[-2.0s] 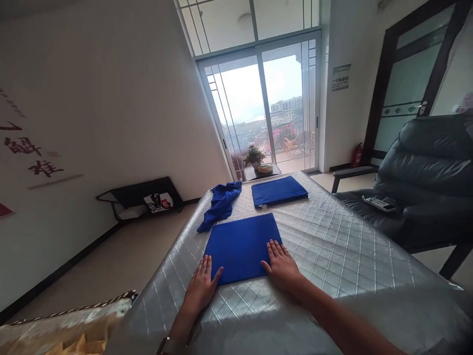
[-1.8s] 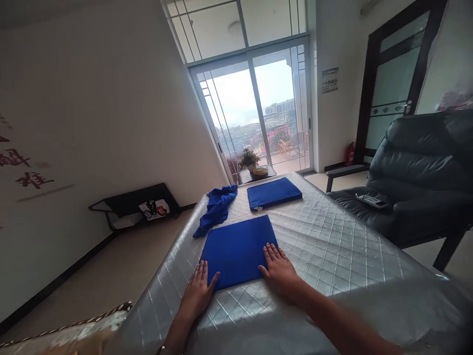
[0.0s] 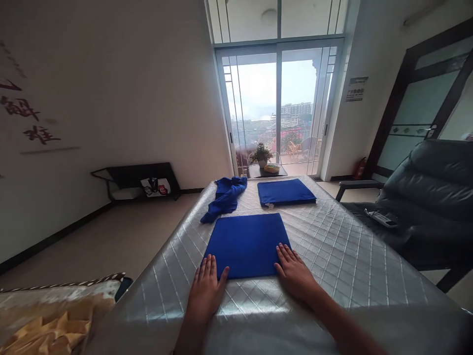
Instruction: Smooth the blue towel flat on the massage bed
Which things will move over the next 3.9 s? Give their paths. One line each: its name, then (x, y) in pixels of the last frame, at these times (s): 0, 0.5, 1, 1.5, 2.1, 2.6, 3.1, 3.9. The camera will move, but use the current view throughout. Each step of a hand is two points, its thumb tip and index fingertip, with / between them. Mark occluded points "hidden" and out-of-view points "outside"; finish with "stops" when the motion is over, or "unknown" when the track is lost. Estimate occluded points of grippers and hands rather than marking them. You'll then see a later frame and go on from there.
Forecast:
left hand: (228, 269)/(214, 256) (232, 271)/(212, 257) (231, 273)/(212, 257) (228, 272)/(208, 258) (268, 246)/(264, 235) (272, 239)/(268, 229) (243, 231)/(237, 224) (231, 227)/(221, 223)
right hand: (275, 263)/(277, 248) (274, 261)/(278, 246) (264, 239)/(270, 228) (265, 240)/(270, 229) (266, 242)/(269, 230) (268, 244)/(268, 231) (265, 241)/(270, 230) (265, 236)/(269, 226)

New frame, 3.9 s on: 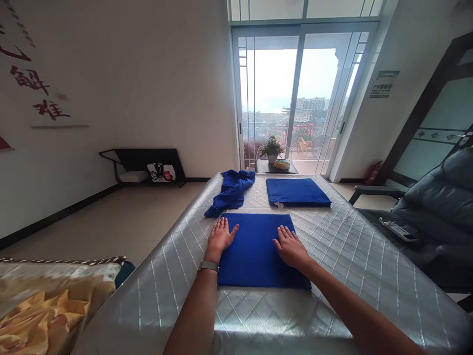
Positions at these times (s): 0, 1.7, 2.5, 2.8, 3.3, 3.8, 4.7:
folded blue towel: (256, 248) (245, 247) (251, 249) (254, 248) (254, 250) (253, 250) (250, 251)
left hand: (237, 225)/(225, 219) (284, 208)/(282, 208) (244, 217)/(241, 211) (242, 217)/(238, 210) (242, 216)/(237, 210) (242, 217)/(237, 210) (235, 216)/(233, 210)
right hand: (274, 239)/(278, 228) (272, 225)/(276, 211) (272, 220)/(276, 211) stops

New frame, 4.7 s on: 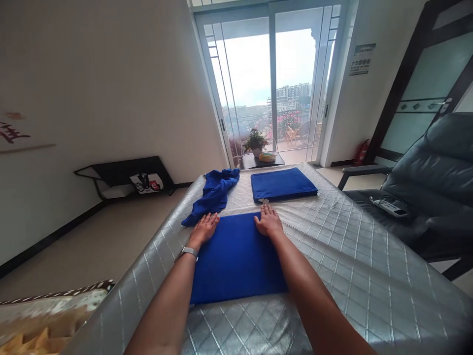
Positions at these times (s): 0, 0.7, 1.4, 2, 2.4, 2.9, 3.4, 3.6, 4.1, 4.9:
left hand: (217, 221)/(216, 214) (268, 210)/(270, 207) (245, 220)/(245, 211) (220, 222)/(219, 214) (220, 221)/(219, 214) unknown

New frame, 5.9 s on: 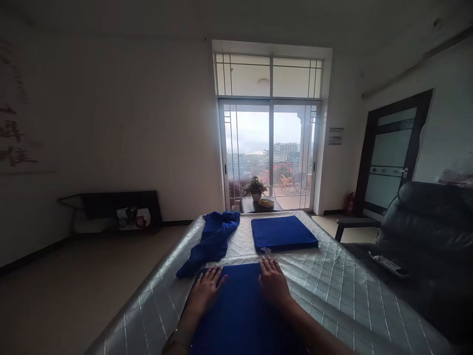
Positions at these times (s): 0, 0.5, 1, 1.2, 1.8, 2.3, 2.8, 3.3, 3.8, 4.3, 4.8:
folded blue towel: (238, 310) (238, 297) (233, 297) (232, 296) (232, 309) (233, 317) (233, 318) (235, 319) (234, 317) (233, 321) (235, 317)
left hand: (220, 280)/(224, 270) (215, 284)/(225, 272) (262, 293)/(260, 277) (267, 298)/(264, 282) (262, 298)/(259, 282) (263, 298)/(259, 282) (264, 298)/(257, 281) (249, 301)/(246, 283) (202, 309)/(197, 292) stops
right hand: (260, 275)/(259, 260) (262, 290)/(265, 273) stops

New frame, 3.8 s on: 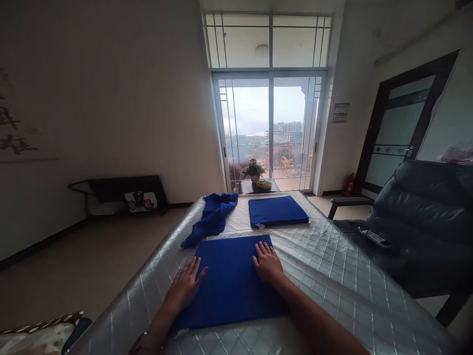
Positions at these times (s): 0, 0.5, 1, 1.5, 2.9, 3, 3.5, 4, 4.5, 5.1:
left hand: (205, 271)/(200, 259) (205, 271)/(201, 259) (206, 270)/(200, 258) (202, 270)/(195, 258) (205, 291)/(199, 273) (206, 290)/(199, 273) (207, 290)/(198, 274) (262, 301)/(256, 277) (220, 307)/(213, 284) (206, 311)/(196, 287)
right hand: (254, 257)/(257, 244) (253, 257)/(256, 245) (254, 266)/(259, 251) (252, 273)/(260, 257) (253, 274)/(260, 257) (253, 273)/(260, 257) (256, 296)/(262, 274) (260, 301)/(262, 278) stops

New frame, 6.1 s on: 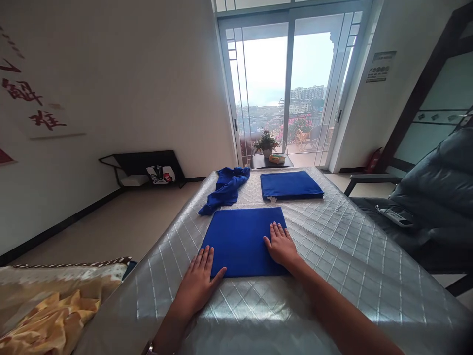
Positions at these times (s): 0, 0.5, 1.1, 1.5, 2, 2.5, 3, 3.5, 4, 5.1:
left hand: (224, 270)/(212, 249) (280, 244)/(275, 229) (248, 240)/(242, 228) (226, 235)/(217, 226) (226, 235)/(217, 226) (227, 234)/(217, 226) (226, 234)/(217, 226) (225, 232)/(215, 223) (279, 231)/(275, 220) (230, 223)/(221, 217)
right hand: (265, 237)/(271, 225) (270, 242)/(271, 227) (266, 237)/(271, 225) (267, 237)/(272, 225) (270, 234)/(274, 223) (269, 234)/(274, 223) (267, 228)/(272, 218) (270, 227)/(275, 218) (273, 230)/(273, 219) (271, 227)/(275, 218)

